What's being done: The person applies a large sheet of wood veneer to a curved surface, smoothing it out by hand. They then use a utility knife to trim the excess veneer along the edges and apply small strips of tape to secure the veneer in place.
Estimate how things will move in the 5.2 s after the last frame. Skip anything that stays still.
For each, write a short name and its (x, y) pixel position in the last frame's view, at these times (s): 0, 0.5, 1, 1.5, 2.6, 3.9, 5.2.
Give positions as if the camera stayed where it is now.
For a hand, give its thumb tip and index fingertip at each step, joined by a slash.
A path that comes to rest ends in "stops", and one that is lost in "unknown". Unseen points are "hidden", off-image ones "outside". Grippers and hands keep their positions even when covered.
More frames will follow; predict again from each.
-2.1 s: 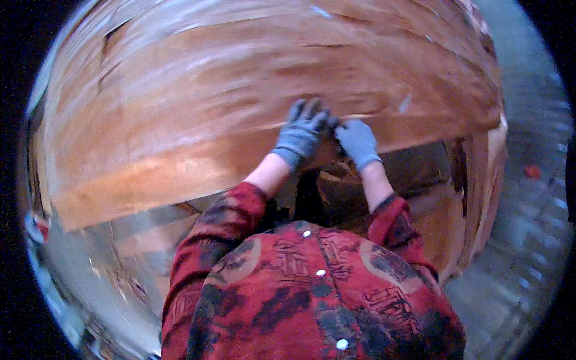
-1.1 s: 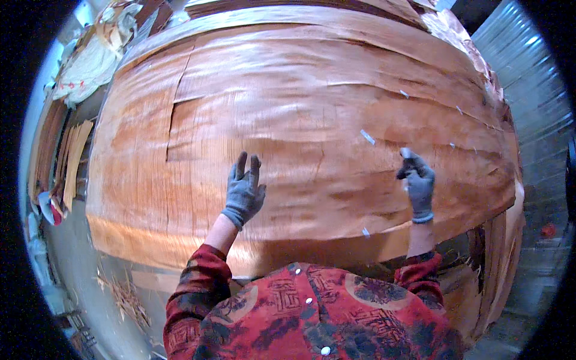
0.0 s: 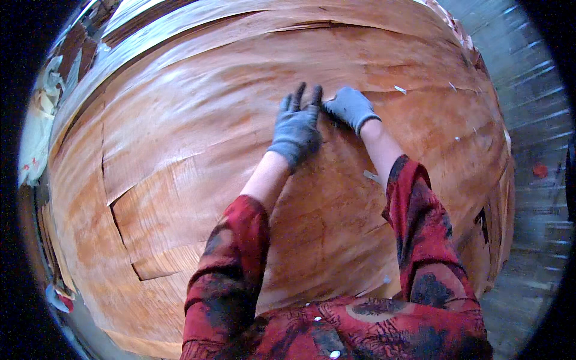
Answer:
white tape strip: (329, 100) (348, 127) (241, 196) (126, 192) (179, 192) (118, 173) (165, 230)
left hand: (310, 124)/(314, 90) (342, 122)/(338, 100) (120, 210)/(105, 200) (122, 205)/(98, 203) (129, 201)/(121, 194) (122, 172)/(115, 153) (156, 273)/(126, 266)
right hand: (324, 103)/(336, 105) (350, 135)/(356, 138) (189, 161)/(193, 165) (126, 190)/(131, 184) (133, 190)/(142, 183) (125, 176)/(129, 172) (140, 244)/(146, 233)

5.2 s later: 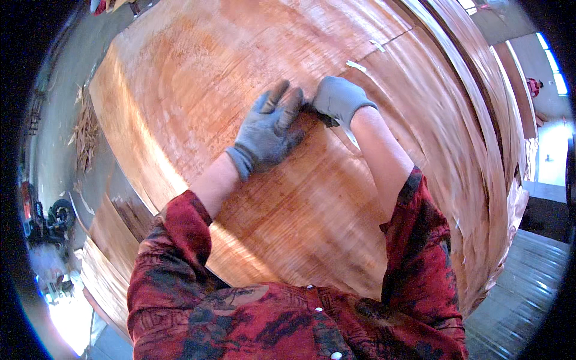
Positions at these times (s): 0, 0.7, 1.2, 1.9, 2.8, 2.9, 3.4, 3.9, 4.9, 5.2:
large wood veneer sheet: (315, 153) (315, 153) (315, 153) (315, 153) (315, 153) (315, 153) (315, 153) (315, 153) (315, 153) (382, 206)
white tape strip: (349, 135) (320, 137) (314, 140) hidden (332, 177) (339, 179) (356, 196) (351, 153) (384, 204) (392, 211)
left hand: (298, 133)/(300, 92) (304, 120)/(308, 99) (288, 114)/(285, 78) (318, 94)/(315, 59) (320, 164)/(308, 109) (329, 161)/(321, 108) (340, 146)/(341, 111) (333, 159)/(345, 131) (337, 164)/(357, 151) (339, 159)/(348, 147)
right hand: (317, 102)/(325, 105) (332, 141)/(337, 146) (294, 123)/(308, 123) (319, 135)/(320, 130) (335, 173)/(363, 138) (338, 175)/(366, 142) (342, 192)/(360, 162) (355, 149)/(371, 128) (377, 201)/(386, 204) (388, 176)/(407, 170)

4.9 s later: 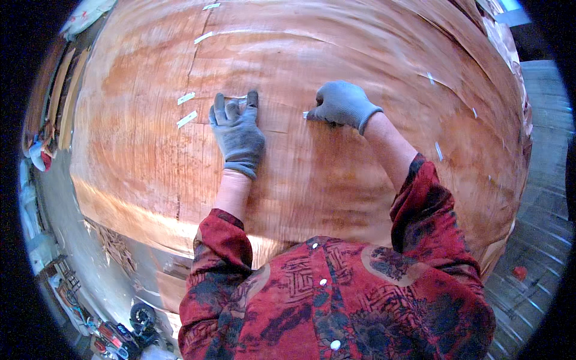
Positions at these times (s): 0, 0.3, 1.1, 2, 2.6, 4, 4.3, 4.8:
large wood veneer sheet: (292, 112) (314, 115) (395, 106) (455, 160) (451, 115) (455, 112) stops
white tape strip: (306, 115) (320, 115) (320, 115) hidden hidden hidden hidden hidden
left hand: (249, 116)/(254, 93) (249, 111)/(251, 96) (222, 100)/(218, 79) (427, 207)/(438, 193) (424, 181)/(420, 165) (496, 208)/(504, 202) (503, 203)/(510, 199) (500, 211)/(504, 205)
right hand: (310, 116)/(327, 111) (304, 88)/(321, 68) (391, 196)/(414, 181) (445, 285)/(446, 278) (496, 337)/(503, 332) (503, 257)/(502, 255) (507, 243)/(505, 242) (519, 210)/(518, 207)

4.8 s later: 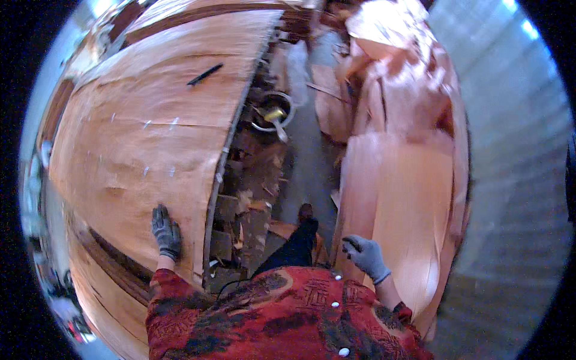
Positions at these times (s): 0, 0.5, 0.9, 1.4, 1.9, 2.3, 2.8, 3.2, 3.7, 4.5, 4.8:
black utility knife: (205, 75) (205, 75) (202, 77) (207, 83) (304, 57) (245, 45) (228, 43) stops
long white perforated tape strip: hidden hidden hidden hidden (306, 99) (306, 99) (306, 99) (306, 99) (301, 78) (298, 88) (287, 88)
left hand: (174, 223)/(164, 206) (178, 206)/(160, 193) (205, 146)/(185, 140) (206, 151)/(184, 147) (193, 147)/(178, 142) (267, 121)/(257, 117) (295, 199)/(298, 205) (317, 196)/(319, 205) (297, 112)/(305, 123) (304, 83)/(303, 83) (295, 91)/(294, 93)
right hand: (347, 244)/(347, 238) (297, 130)/(293, 125) (220, 81)/(212, 75) (218, 82)/(218, 79) (308, 69)/(306, 70) (253, 50)/(245, 49) (244, 53)/(237, 53) (316, 89)/(315, 89) (304, 82)/(304, 86) (310, 97)/(308, 102) (311, 87)/(305, 87)

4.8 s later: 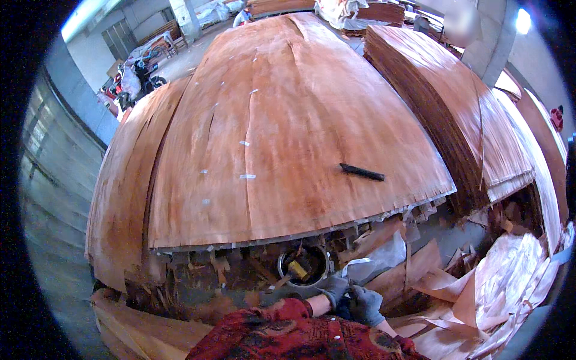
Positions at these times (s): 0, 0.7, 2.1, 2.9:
long white perforated tape strip: (351, 266) (321, 294) (336, 227) (349, 230)
brush with wooden handle: (294, 271) (294, 271) (294, 271) (314, 279)
left hand: (351, 275)/(353, 273) (319, 271)/(321, 272) (284, 266)/(268, 252) (295, 267)/(281, 254)
right hand: (356, 294)/(352, 289) (333, 283)/(332, 260) (339, 249)/(336, 239) (324, 291)/(322, 285)

